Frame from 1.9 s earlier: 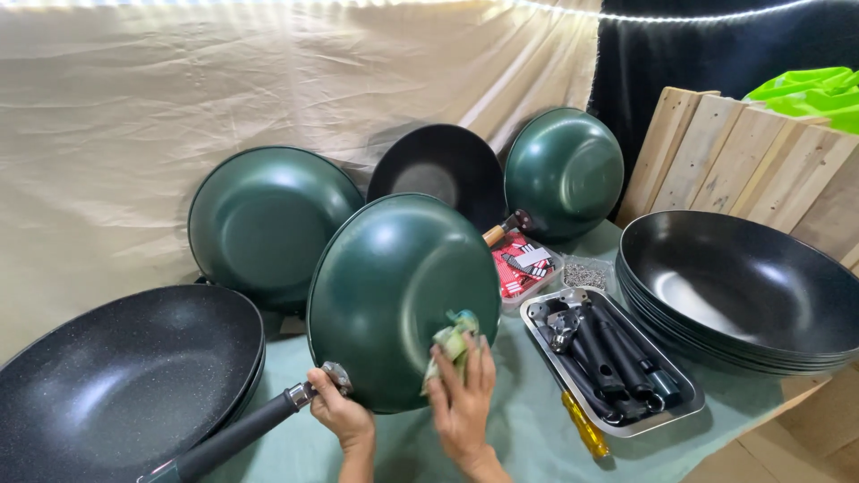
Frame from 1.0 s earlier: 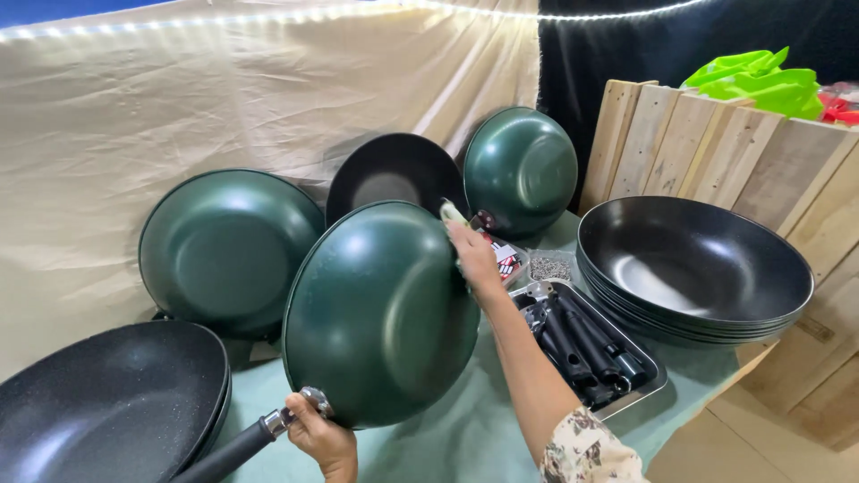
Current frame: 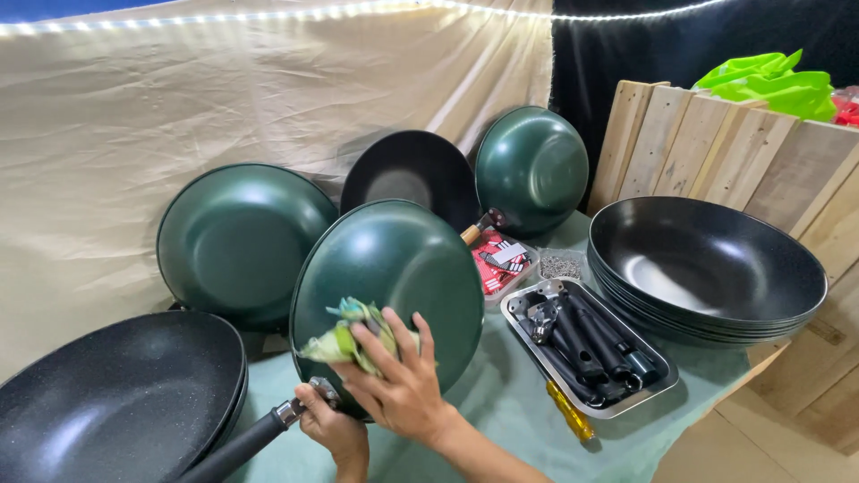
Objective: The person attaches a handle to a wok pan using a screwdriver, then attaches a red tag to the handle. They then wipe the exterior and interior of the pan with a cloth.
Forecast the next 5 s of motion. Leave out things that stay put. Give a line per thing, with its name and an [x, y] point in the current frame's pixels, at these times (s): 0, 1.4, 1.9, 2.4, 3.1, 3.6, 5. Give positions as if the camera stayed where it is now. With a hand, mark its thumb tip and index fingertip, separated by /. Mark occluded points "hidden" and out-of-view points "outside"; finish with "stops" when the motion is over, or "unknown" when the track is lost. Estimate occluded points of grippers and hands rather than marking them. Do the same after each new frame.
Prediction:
green wok with black speckled interior and long black handle: [387, 309] [403, 313] [397, 310] [405, 302] [430, 336] [447, 371] [415, 311]
green and yellow patterned cloth: [352, 337] [391, 205] [434, 206] [315, 346] [431, 246] [497, 371] [432, 394]
left hand: [299, 389]/[327, 401] [308, 390]/[335, 405] [307, 393]/[337, 399] [312, 391]/[343, 401] [326, 388]/[344, 407] [333, 395]/[346, 374] [404, 402]/[411, 393]
right hand: [347, 382]/[331, 363] [378, 238]/[377, 219] [425, 231]/[419, 214] [304, 387]/[294, 377] [407, 269]/[427, 251] [487, 399]/[500, 378] [432, 432]/[419, 401]

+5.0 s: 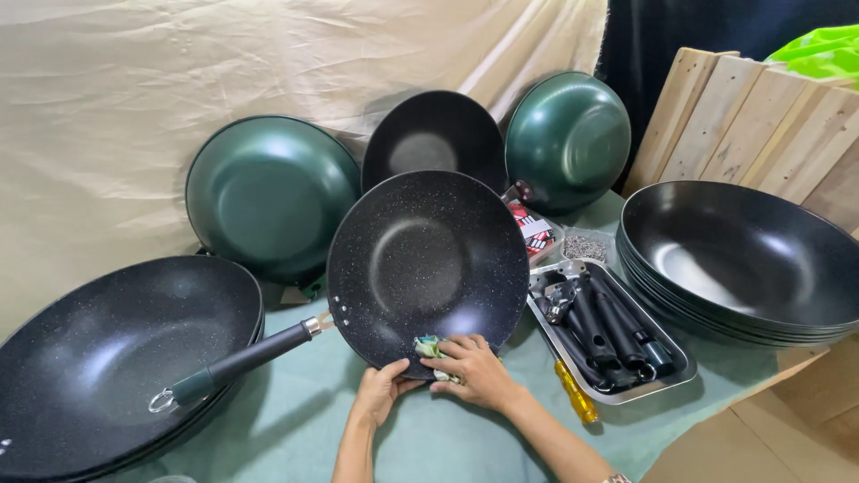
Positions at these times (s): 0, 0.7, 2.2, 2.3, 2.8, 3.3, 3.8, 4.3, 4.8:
green and yellow patterned cloth: [435, 356] [440, 314] [420, 232] [376, 238] [436, 275] [327, 298] [429, 225] [454, 288] [387, 304]
left hand: [408, 361]/[416, 353] [399, 364]/[386, 345] [398, 367]/[394, 352] [401, 367]/[401, 353] [399, 367]/[404, 356] [403, 365]/[399, 349] [402, 368]/[396, 356] [403, 367]/[404, 358] [403, 368]/[404, 356]
right hand: [431, 391]/[422, 361] [437, 322]/[431, 307] [427, 246]/[422, 213] [379, 251]/[378, 215] [435, 301]/[430, 275] [346, 333]/[318, 296] [426, 250]/[421, 216] [467, 306]/[444, 294] [404, 336]/[374, 320]

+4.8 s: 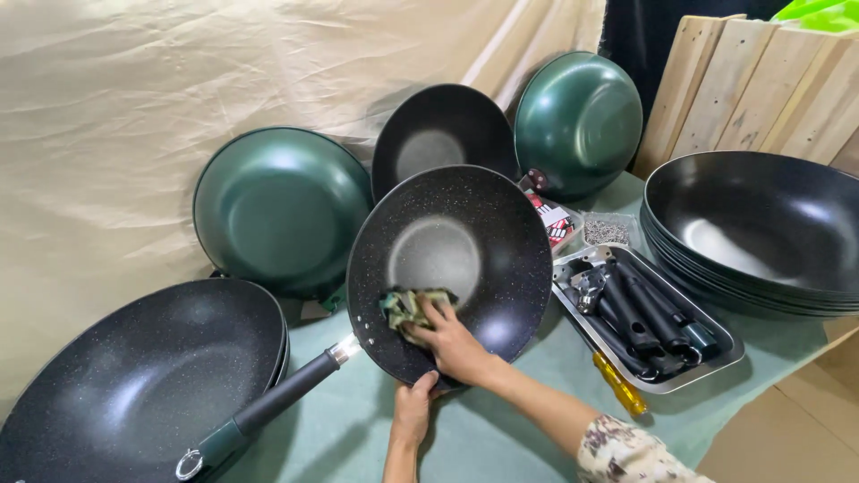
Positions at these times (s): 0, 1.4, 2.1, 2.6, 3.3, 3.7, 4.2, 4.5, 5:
green and yellow patterned cloth: [413, 309] [366, 307] [422, 334] [386, 281] [454, 309] [495, 286] [432, 295] [413, 231] [476, 279]
right hand: [434, 339]/[403, 326] [392, 332]/[363, 311] [459, 350]/[424, 343] [417, 309]/[388, 289] [462, 337]/[455, 314] [507, 306]/[502, 297] [437, 319]/[434, 300] [420, 262]/[408, 235] [491, 289]/[480, 280]

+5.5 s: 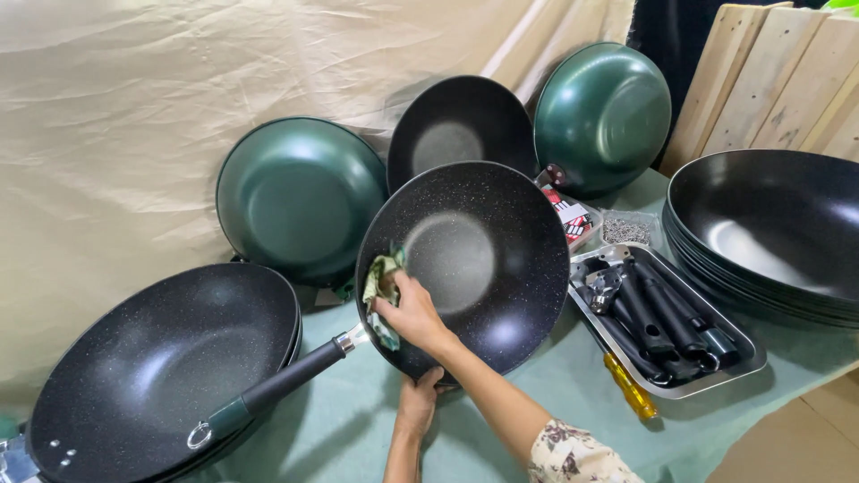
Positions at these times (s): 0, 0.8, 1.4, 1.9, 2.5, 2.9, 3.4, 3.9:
green and yellow patterned cloth: [384, 288] [395, 266] [436, 208] [421, 195] [470, 244] [423, 326] [481, 299] [518, 289]
left hand: [440, 369]/[436, 352] [442, 370]/[442, 358] [444, 368]/[446, 365] [442, 371]/[442, 363] [442, 368]/[446, 371] [440, 367]/[442, 353] [439, 369]/[430, 353] [436, 370]/[425, 352]
right hand: [375, 301]/[382, 288] [394, 292]/[393, 251] [420, 244]/[437, 200] [436, 204]/[416, 199] [470, 269]/[468, 237] [434, 351]/[421, 331] [484, 323]/[485, 305] [537, 314]/[522, 304]

